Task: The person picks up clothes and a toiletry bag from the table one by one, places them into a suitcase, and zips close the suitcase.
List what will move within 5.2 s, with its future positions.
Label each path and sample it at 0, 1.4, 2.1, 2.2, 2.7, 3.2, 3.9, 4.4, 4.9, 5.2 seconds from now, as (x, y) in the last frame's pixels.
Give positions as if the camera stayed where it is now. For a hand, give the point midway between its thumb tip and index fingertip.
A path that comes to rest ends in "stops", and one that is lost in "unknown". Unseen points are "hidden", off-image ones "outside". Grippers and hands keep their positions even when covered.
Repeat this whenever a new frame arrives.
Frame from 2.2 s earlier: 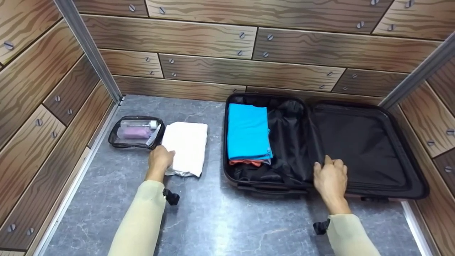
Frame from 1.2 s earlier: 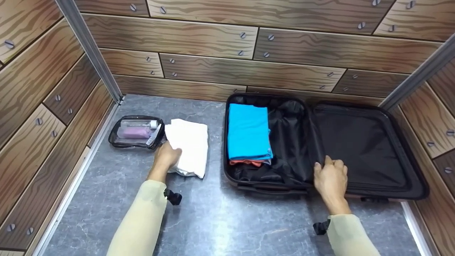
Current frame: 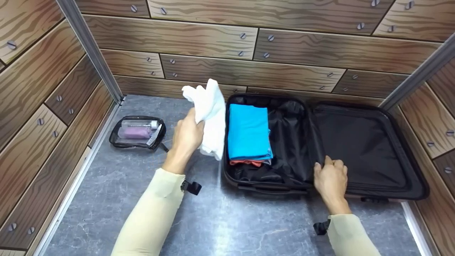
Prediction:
folded white cloth: (210, 117) (254, 132) (253, 133) stops
left hand: (209, 120) (243, 132) (258, 143) (258, 142) (256, 143) (256, 143) (247, 141) (223, 137) (180, 136) (167, 141)

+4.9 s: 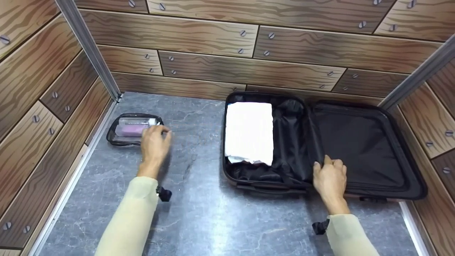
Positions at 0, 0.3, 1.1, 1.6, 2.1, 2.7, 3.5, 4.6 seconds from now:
clear toiletry bag with black trim: (135, 129) (135, 129) (135, 130) (159, 132) (179, 147) (177, 148) (178, 148) (183, 144)
left hand: (179, 135) (165, 139) (161, 144) (177, 152) (180, 172) (177, 161) (172, 154) (179, 147)

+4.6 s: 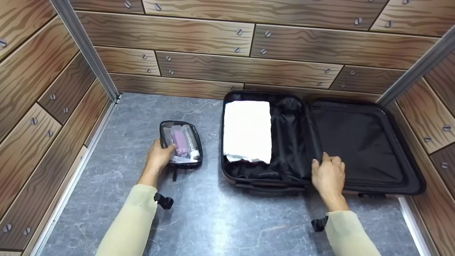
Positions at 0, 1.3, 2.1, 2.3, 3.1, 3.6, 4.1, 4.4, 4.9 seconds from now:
clear toiletry bag with black trim: (181, 144) (200, 112) (257, 114) (266, 118) (288, 129) (284, 136) (286, 140) stops
left hand: (178, 146) (199, 110) (252, 110) (262, 113) (283, 126) (281, 134) (283, 142) (282, 149) (278, 147)

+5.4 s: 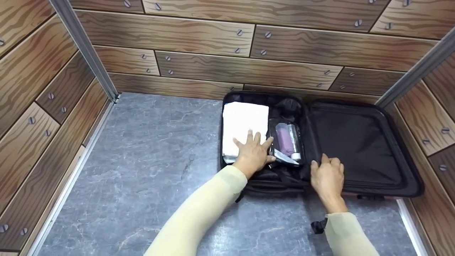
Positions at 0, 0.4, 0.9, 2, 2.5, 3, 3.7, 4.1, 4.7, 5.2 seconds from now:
left hand: (279, 151) (279, 152) (269, 132) (256, 133) (245, 144) (234, 152) (230, 160) stops
right hand: (323, 160) (323, 160) (323, 160) (323, 160) (323, 160) (324, 161) (337, 166) (376, 179) (388, 192) (370, 186)

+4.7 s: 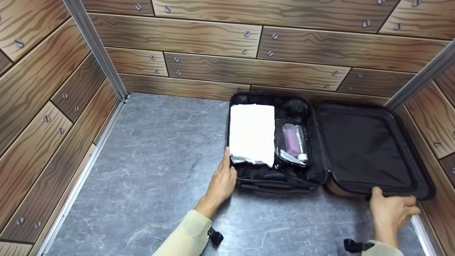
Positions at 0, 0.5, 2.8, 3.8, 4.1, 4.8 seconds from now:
rose-gold suitcase lid with black lining: (370, 149) (371, 149) (387, 137) (387, 125) (387, 118) (375, 105)
right hand: (397, 195) (378, 188) (395, 178) (401, 168) (400, 164) (382, 163)

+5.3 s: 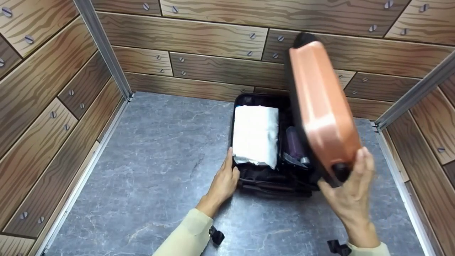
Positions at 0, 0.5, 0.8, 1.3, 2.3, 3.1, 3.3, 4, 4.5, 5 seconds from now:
rose-gold suitcase lid with black lining: (324, 110) (298, 123) (290, 127) (286, 129) stops
left hand: (239, 159) (239, 160) (239, 161) (238, 159) (240, 148) (244, 144) (244, 145) (249, 152) (252, 160) (252, 160)
right hand: (343, 166) (306, 172) (297, 176) (292, 179) (340, 154) (335, 155) (334, 155) (338, 176) (336, 179) (338, 180)

